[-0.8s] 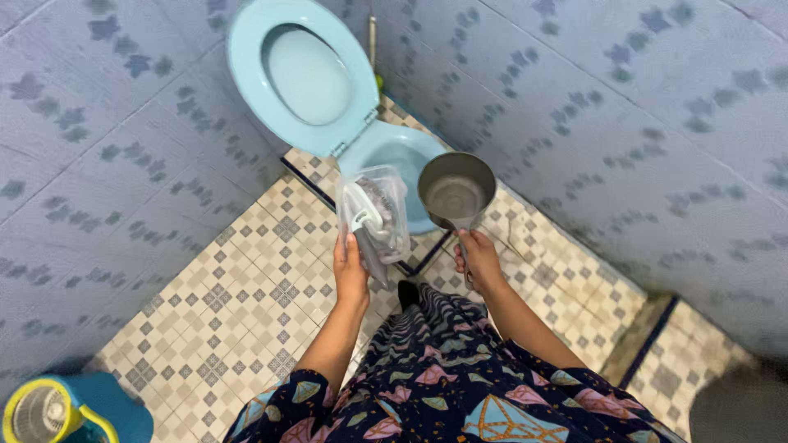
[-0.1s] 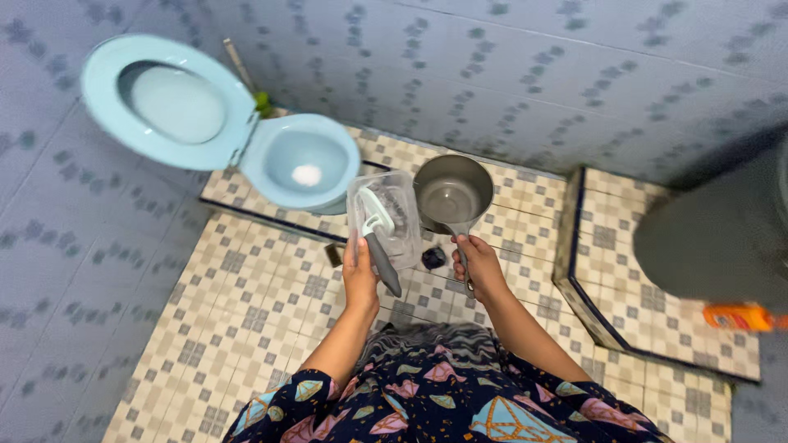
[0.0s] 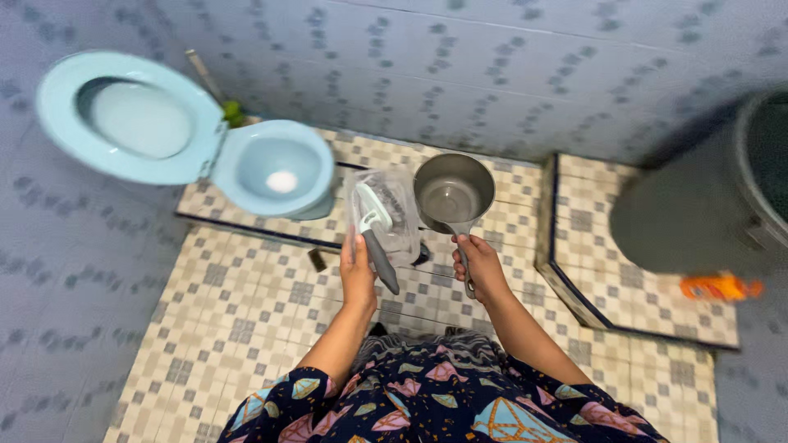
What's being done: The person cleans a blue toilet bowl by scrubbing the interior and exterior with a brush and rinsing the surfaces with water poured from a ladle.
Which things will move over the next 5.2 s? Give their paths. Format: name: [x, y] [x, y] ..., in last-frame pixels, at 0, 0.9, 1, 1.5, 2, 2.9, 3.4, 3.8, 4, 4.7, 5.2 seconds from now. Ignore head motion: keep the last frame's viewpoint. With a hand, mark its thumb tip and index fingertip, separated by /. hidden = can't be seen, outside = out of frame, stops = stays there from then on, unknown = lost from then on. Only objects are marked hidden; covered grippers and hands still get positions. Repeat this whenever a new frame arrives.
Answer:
gray plastic water ladle: [453, 194] [733, 202] [750, 198] outside outside outside [599, 149] [444, 187] [387, 186] [303, 179] [277, 184]
clear plastic container with scrub brush: [383, 219] [617, 182] [637, 177] [703, 156] [738, 155] [677, 167] [533, 212] [404, 264] [353, 265] [234, 244] [174, 231]
left hand: [358, 239]/[354, 228] [598, 189]/[583, 181] [616, 180]/[601, 173] [686, 155]/[664, 152] [727, 162]/[699, 157] [672, 182]/[642, 177] [533, 238]/[506, 232] [406, 293]/[387, 288] [355, 297]/[340, 293] [235, 270]/[231, 270] [164, 257]/[166, 259]
right hand: [461, 237]/[454, 241] [716, 248]/[699, 250] [730, 241]/[712, 243] outside/[775, 227] outside outside [632, 179]/[632, 202] [483, 209]/[490, 227] [426, 203]/[436, 220] [334, 187]/[347, 197] [298, 192]/[309, 202]

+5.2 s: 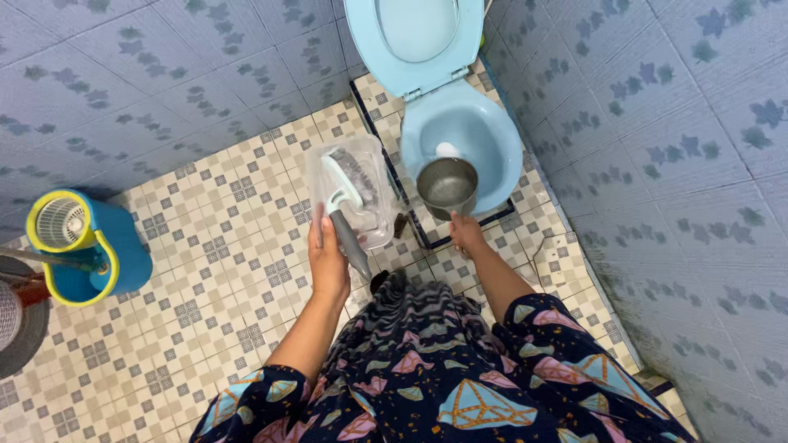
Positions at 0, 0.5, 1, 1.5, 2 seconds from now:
gray plastic water ladle: [447, 187] [458, 124] [525, 129] [542, 186] [502, 202]
clear plastic container with scrub brush: [351, 197] [344, 165] [376, 153] [406, 149] [405, 161]
left hand: [324, 220]/[322, 205] [321, 189]/[318, 176] [352, 174]/[350, 165] [380, 170]/[378, 160] [382, 182]/[377, 171]
right hand: [454, 211]/[453, 228] [456, 141]/[452, 152] [517, 143]/[514, 154] [538, 208]/[539, 221] [504, 228]/[510, 238]

